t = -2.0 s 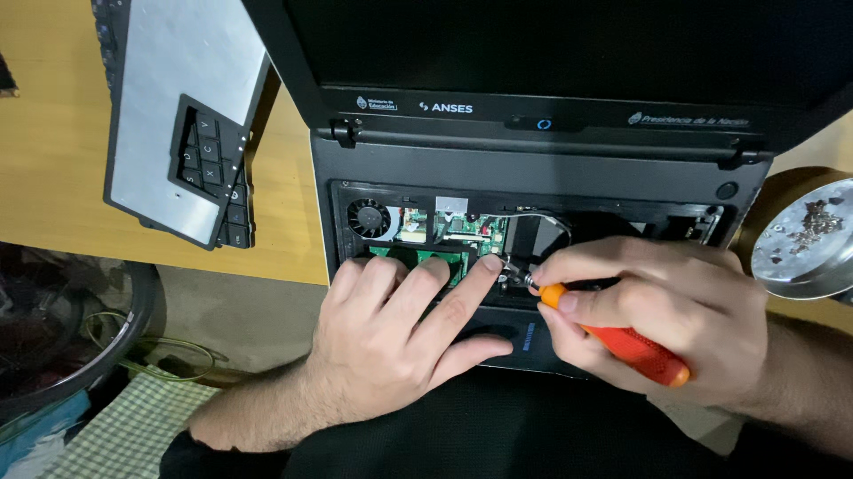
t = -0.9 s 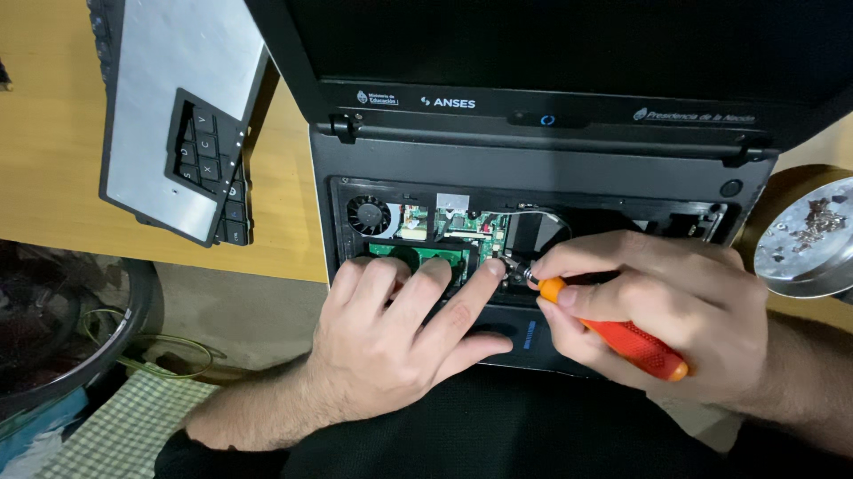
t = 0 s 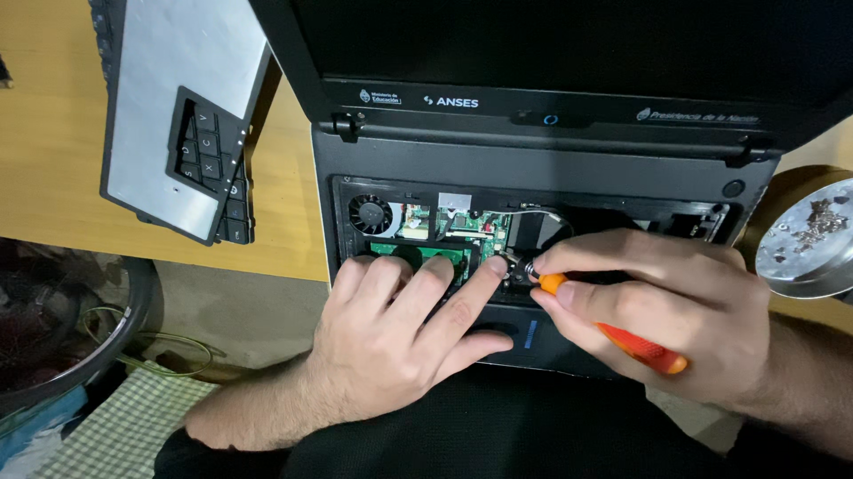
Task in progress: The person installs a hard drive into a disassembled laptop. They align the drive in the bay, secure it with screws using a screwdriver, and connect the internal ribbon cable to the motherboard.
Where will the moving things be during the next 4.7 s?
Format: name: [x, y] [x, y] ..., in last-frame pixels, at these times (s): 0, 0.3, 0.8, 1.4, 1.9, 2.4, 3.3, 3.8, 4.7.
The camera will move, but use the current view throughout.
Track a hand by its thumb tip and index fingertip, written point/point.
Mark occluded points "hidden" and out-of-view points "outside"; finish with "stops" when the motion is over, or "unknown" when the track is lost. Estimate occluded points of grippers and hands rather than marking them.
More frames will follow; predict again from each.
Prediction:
orange-red screwdriver: [606, 321] [612, 324] [598, 318] [607, 320] [598, 321] [609, 321] [602, 421] [801, 441] outside
left hand: [516, 347]/[494, 263] [515, 344]/[494, 263] [518, 347]/[496, 263] [514, 346]/[495, 264] [515, 348]/[496, 263] [515, 347]/[494, 265] [479, 327]/[473, 296] [504, 351]/[478, 354] [568, 389]/[562, 383]
right hand: [543, 309]/[552, 292] [543, 316]/[561, 294] [538, 308]/[546, 288] [543, 312]/[564, 295] [538, 317]/[547, 296] [545, 315]/[567, 296] [547, 391]/[585, 394] [765, 399]/outside outside

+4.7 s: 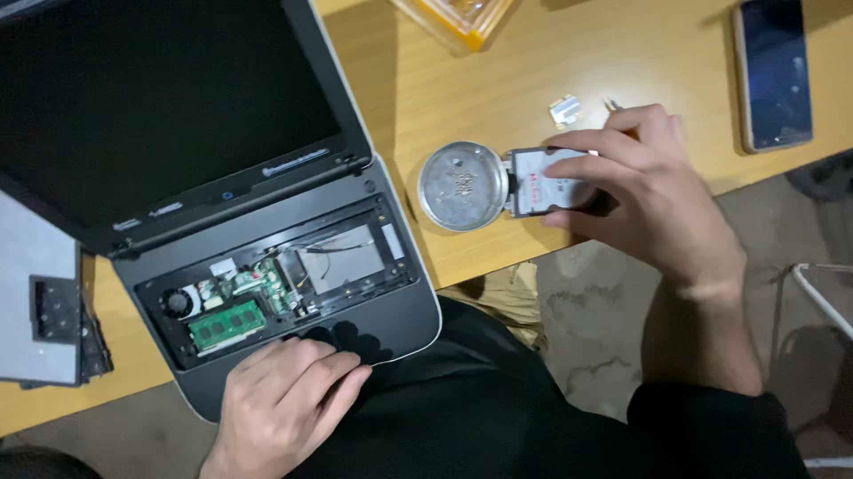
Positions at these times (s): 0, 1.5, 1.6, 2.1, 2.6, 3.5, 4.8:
hard drive with white label and orange ribbon connector: [554, 181] [349, 349] [348, 359] [388, 299] [338, 273] [327, 271] [329, 271]
thin gray antenna wires: [315, 249] [315, 249] [315, 249] [310, 250] [269, 275] [272, 280] [290, 289]
left hand: [367, 371]/[350, 366] [314, 379]/[323, 370] [322, 376]/[315, 382] [308, 298]/[297, 284] [243, 306]/[233, 304] [240, 304]/[233, 307] [272, 309]/[252, 298]
right hand: [549, 232]/[547, 175] [368, 388]/[359, 313] [363, 391]/[334, 353] [382, 341]/[374, 290] [339, 315]/[322, 269] [313, 311]/[316, 277] [322, 308]/[309, 277]

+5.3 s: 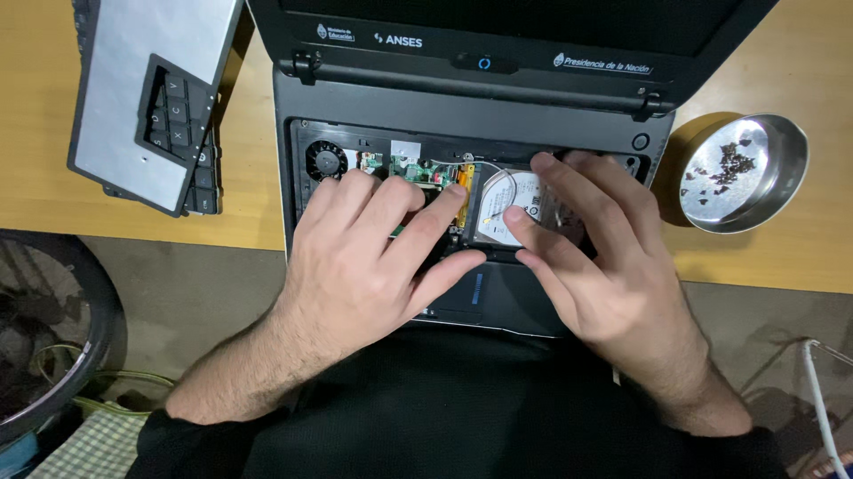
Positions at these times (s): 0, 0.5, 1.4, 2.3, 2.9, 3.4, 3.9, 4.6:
left hand: [487, 257]/[454, 189] [487, 259]/[450, 189] [497, 269]/[471, 192] [487, 269]/[471, 236] [490, 273]/[477, 225] [490, 274]/[477, 213] [490, 268]/[466, 201] [494, 275]/[467, 200]
right hand: [524, 249]/[516, 211] [527, 241]/[526, 223] [525, 243]/[524, 226] [570, 279]/[583, 251] [552, 269]/[554, 229] [545, 271]/[559, 237] [571, 226]/[633, 249] [631, 217]/[636, 242]

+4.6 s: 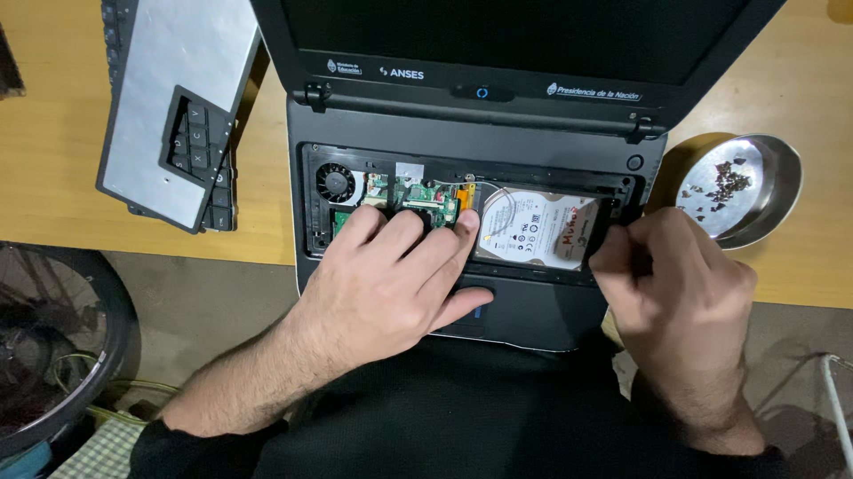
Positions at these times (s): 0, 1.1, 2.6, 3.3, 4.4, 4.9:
orange-red screwdriver: outside outside outside outside [811, 230] outside
left hand: [496, 290]/[469, 217] [497, 299]/[471, 219] [476, 299]/[468, 230] [451, 293]/[451, 235] [456, 301]/[453, 238] [457, 300]/[456, 235]
right hand: [632, 232]/[636, 257] [499, 277]/[497, 239] [677, 315]/[738, 296] outside [749, 212]/outside [826, 193]/outside

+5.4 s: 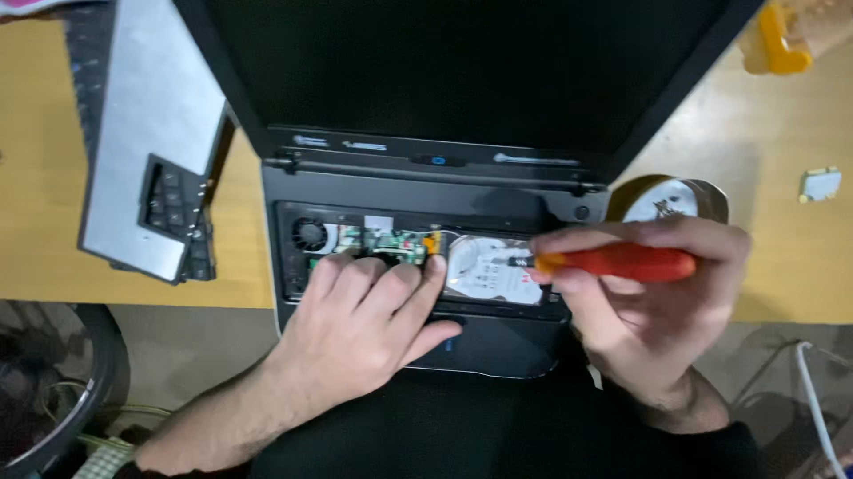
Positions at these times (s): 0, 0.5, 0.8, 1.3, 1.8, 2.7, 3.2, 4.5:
orange-red screwdriver: [606, 262] [552, 227] [528, 229] [525, 236] [559, 242] [540, 251] [526, 280] [547, 237]
right hand: [563, 276]/[640, 236] [528, 230]/[599, 206] [500, 236]/[562, 201] [487, 245]/[548, 214] [526, 242]/[601, 219] [514, 258]/[582, 219] [510, 294]/[569, 246] [516, 252]/[586, 203]

